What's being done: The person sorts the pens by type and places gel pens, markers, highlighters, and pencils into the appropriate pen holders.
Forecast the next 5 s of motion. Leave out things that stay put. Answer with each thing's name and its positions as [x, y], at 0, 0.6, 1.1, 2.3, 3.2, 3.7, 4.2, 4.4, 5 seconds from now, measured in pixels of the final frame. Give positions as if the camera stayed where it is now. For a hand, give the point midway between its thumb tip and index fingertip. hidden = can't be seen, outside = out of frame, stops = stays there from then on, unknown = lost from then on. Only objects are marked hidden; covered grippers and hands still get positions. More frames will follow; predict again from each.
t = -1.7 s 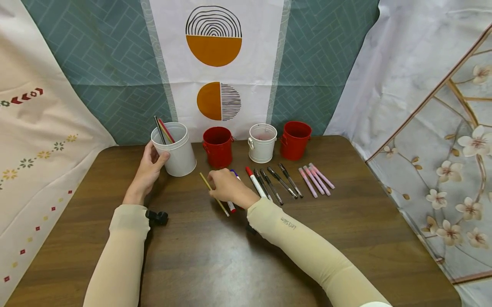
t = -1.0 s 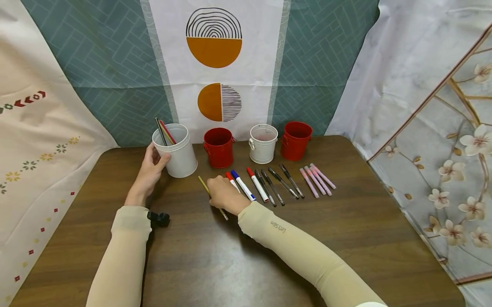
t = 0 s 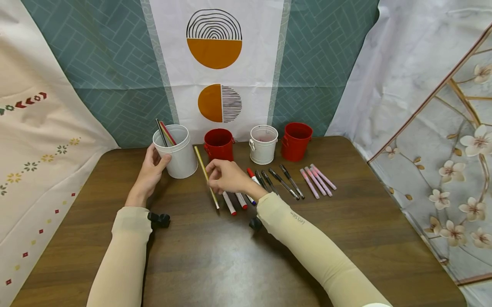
yellow pencil: [207, 177] [207, 138] [199, 110] [172, 96] [166, 117] [169, 135] stops
left hand: [161, 147] [161, 147] [161, 147] [161, 147] [161, 147] [161, 147] [161, 147] [161, 147] [147, 137]
right hand: [205, 179] [203, 142] [197, 113] [171, 102] [167, 123] [174, 122] [191, 117] [197, 117] [228, 121]

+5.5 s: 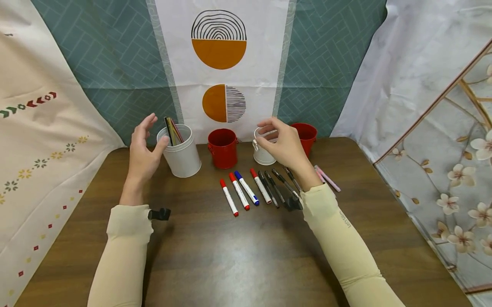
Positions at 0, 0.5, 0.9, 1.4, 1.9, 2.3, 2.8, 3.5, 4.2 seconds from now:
left hand: [158, 125] [190, 133] [208, 138] [211, 142] stops
right hand: [255, 132] [265, 142] [266, 145] [263, 149] [257, 154] [255, 157] [249, 162] [240, 170] [224, 192]

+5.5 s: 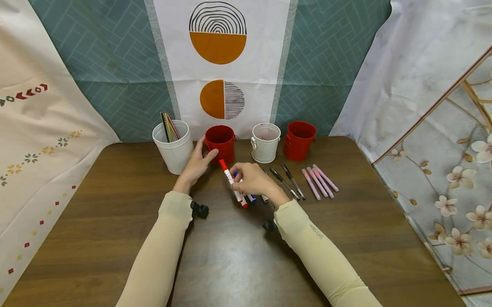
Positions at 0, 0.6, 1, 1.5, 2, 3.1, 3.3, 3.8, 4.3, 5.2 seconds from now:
white marker with red cap: [231, 180] [238, 143] [238, 117] [224, 106] [223, 111] [216, 126] [216, 129] [225, 139] stops
white marker with red cap: [243, 202] [243, 202] [243, 202] [243, 202] [243, 202] [243, 202] [243, 202] [243, 202] [243, 202] [234, 191]
right hand: [228, 182] [234, 146] [234, 120] [221, 108] [219, 113] [213, 130] [213, 132] [219, 129] [230, 154] [231, 188]

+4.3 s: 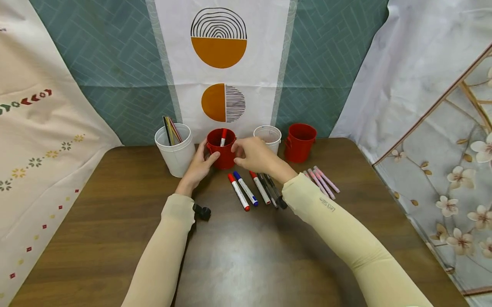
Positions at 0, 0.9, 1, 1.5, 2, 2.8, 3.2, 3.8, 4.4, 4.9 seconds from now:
white marker with red cap: [239, 192] [236, 193] [236, 192] [236, 187] [233, 170] [238, 137] [232, 122] [228, 108] [225, 112] [222, 122]
right hand: [231, 156] [232, 190] [233, 192] [232, 187] [230, 172] [235, 138] [229, 123] [224, 109] [222, 113] [218, 122]

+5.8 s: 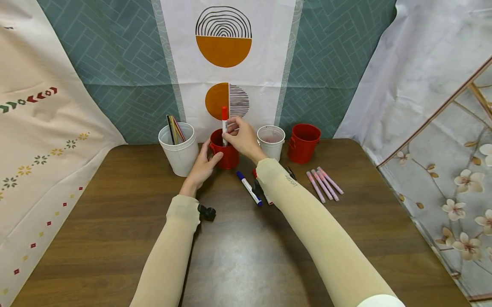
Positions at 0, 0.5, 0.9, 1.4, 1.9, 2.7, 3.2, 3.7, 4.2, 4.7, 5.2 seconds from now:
white marker with red cap: [224, 128] [220, 140] stops
white marker with blue cap: [249, 188] [249, 188] [249, 188] [249, 188] [249, 188] [249, 188] [250, 189] [249, 183] [253, 169] [254, 152] [246, 123]
right hand: [222, 129] [225, 127] [239, 129] [247, 143] [249, 153] [241, 177] [241, 183] [243, 178] [248, 164] [250, 148] [243, 119]

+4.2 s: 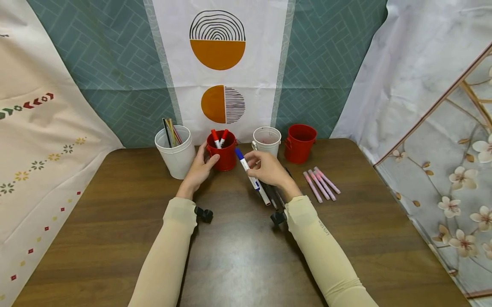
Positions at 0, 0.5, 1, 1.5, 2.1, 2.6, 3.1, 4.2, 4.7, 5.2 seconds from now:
white marker with blue cap: [248, 170] [248, 153] [240, 124] [228, 108] [222, 117] [222, 126] [222, 131] [220, 142] stops
right hand: [244, 165] [246, 150] [238, 121] [226, 105] [220, 114] [219, 123] [219, 126] [244, 137] [251, 156] [253, 163]

